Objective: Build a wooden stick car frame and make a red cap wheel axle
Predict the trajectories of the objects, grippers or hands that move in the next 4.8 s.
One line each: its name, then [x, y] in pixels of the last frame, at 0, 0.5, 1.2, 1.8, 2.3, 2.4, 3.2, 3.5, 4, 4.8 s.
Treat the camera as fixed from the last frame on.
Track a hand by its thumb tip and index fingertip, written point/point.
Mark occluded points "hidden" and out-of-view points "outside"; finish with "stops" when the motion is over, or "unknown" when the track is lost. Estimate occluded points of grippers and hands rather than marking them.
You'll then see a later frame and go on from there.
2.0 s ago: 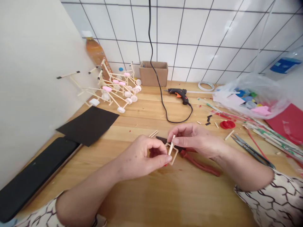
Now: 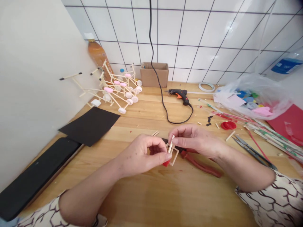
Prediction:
short wooden stick: [171, 144] [171, 145] [170, 144] [166, 135] [166, 137] [166, 137] [170, 141] [171, 140] [171, 146] [173, 141]
left hand: [171, 156]/[165, 163] [171, 155]/[166, 162] [172, 156]/[165, 159] [166, 146]/[161, 152] [167, 147]/[165, 154] [167, 149]/[164, 155] [169, 151]/[165, 159] [169, 149]/[167, 157] [169, 146]/[166, 153] [162, 136]/[161, 141]
right hand: [169, 142]/[170, 143] [170, 141]/[171, 144] [171, 139]/[171, 141] [175, 139]/[172, 136] [174, 145]/[171, 145] [174, 145]/[170, 144] [169, 140]/[171, 141] [172, 137]/[172, 141] [173, 141]/[175, 145] [175, 134]/[175, 139]

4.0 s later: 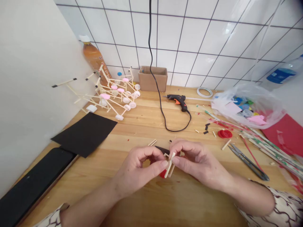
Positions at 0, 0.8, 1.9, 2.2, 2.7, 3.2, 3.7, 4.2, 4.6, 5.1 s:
short wooden stick: [170, 164] [171, 157] [174, 155] [174, 154] [169, 161] stops
left hand: [168, 162]/[165, 169] [160, 148]/[159, 153] [163, 152]/[164, 155] [162, 150]/[164, 153] [162, 153]/[163, 155] [167, 162]/[165, 163] [168, 163]/[165, 168] [170, 164]/[166, 168] stops
right hand: [172, 160]/[174, 163] [173, 150]/[174, 154] [176, 147]/[175, 151] [176, 145]/[176, 148] [171, 151]/[172, 155] [169, 152]/[173, 158] [168, 151]/[169, 156] [173, 167]/[169, 154] [172, 167]/[167, 158] [170, 165]/[167, 161]

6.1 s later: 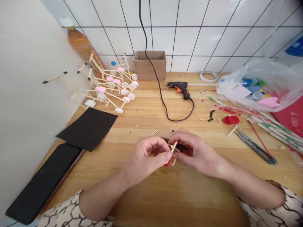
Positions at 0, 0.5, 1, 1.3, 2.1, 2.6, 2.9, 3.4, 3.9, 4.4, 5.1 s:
wooden stick frame with red and orange cap wheel: [173, 155] [172, 155] [170, 147] stops
short wooden stick: [173, 149] [172, 149] [175, 153] [181, 142] [192, 142] [202, 141] [200, 143] [195, 141] hidden hidden hidden
pair of wooden sticks: [155, 134] [155, 134] [155, 134] [155, 134] [155, 134] [155, 134] [155, 134] [150, 136] [142, 133] [139, 133] [143, 125]
left hand: [172, 154]/[168, 156] [168, 157]/[166, 158] [171, 160]/[169, 160] [164, 142]/[163, 147] [168, 150]/[165, 157] [160, 141]/[158, 146] [149, 133]/[148, 136] [149, 137]/[148, 140] [142, 134]/[142, 135] [138, 133]/[138, 135] [166, 149]/[164, 154]
right hand: [174, 153]/[170, 149] [176, 151]/[171, 147] [175, 149]/[174, 152] [185, 134]/[186, 138] [190, 131]/[195, 136] [194, 127]/[199, 135] [193, 129]/[196, 137] [189, 127]/[190, 137] [191, 134]/[196, 141] [193, 157]/[189, 148] [195, 158]/[190, 150]

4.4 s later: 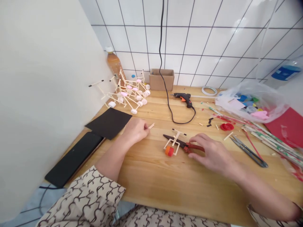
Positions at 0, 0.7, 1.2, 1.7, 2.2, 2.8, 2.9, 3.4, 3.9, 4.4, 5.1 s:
wooden stick frame with red and orange cap wheel: [173, 143] [175, 143] [175, 141] [164, 131] [161, 128] [161, 127] [162, 129] [164, 129] [165, 130] stops
red-handled pliers: [187, 147] [188, 147] [188, 148] [199, 141] [200, 140] [192, 153] [199, 147] [196, 145] [204, 138] [199, 129] [199, 129]
pair of wooden sticks: [151, 127] [154, 121] [154, 121] [154, 121] [154, 121] [154, 121] [154, 121] [154, 121] [154, 121] [154, 121] hidden
left hand: [148, 130]/[147, 131] [170, 143]/[168, 149] [170, 141]/[168, 146] [162, 133]/[159, 140] [159, 130]/[156, 137] [159, 130]/[157, 136] [161, 131]/[158, 137] [162, 132]/[159, 138] [164, 132]/[160, 138] [165, 134]/[162, 135] [167, 126]/[165, 130]
right hand: [192, 152]/[189, 145] [194, 153]/[190, 147] [193, 153]/[190, 147] [201, 144]/[202, 142] [204, 145]/[205, 143] [195, 157]/[196, 158] [202, 150]/[205, 152] [199, 149]/[202, 149] [206, 142]/[213, 145] [196, 144]/[194, 148] [180, 135]/[178, 140]

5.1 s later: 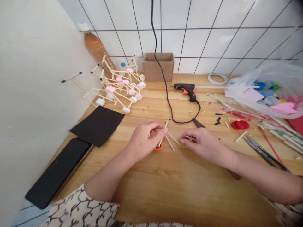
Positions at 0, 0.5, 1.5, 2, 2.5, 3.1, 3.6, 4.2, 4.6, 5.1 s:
short wooden stick: [190, 137] [179, 130] [177, 130] stops
left hand: [167, 130]/[163, 133] [168, 126]/[164, 133] [167, 130]/[164, 135] [167, 131]/[165, 135] [168, 130]/[164, 135] [167, 128]/[164, 133] [167, 129]/[163, 134] [171, 129]/[164, 135] [172, 135]/[167, 138] [170, 127]/[165, 134]
right hand: [182, 140]/[180, 145] [170, 134]/[171, 138] [169, 136]/[171, 139] [170, 136]/[172, 139] [169, 136]/[171, 140] [170, 136]/[172, 139] [170, 136]/[172, 139] [172, 138]/[172, 140] stops

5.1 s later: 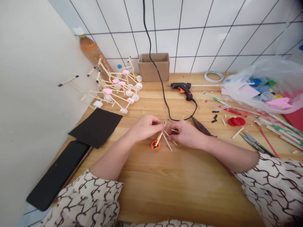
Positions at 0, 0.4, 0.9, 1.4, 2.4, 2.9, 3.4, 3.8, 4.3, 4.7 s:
short wooden stick: [175, 131] [176, 129] [176, 126] [180, 124] [178, 127] stops
left hand: [167, 126]/[162, 133] [165, 127]/[163, 131] [167, 125]/[167, 129] [168, 125]/[166, 129] [172, 128]/[171, 131] [173, 128]/[173, 131] [170, 126]/[170, 129] [169, 126]/[172, 126] [170, 127]/[171, 128] [168, 125]/[167, 127]
right hand: [170, 138]/[169, 139] [165, 132]/[170, 139] [166, 130]/[166, 136] [170, 128]/[169, 131] [168, 130]/[171, 137] [168, 131]/[175, 137] [167, 130]/[167, 135] [167, 130]/[164, 132] [166, 126]/[166, 133] [166, 129]/[167, 133]

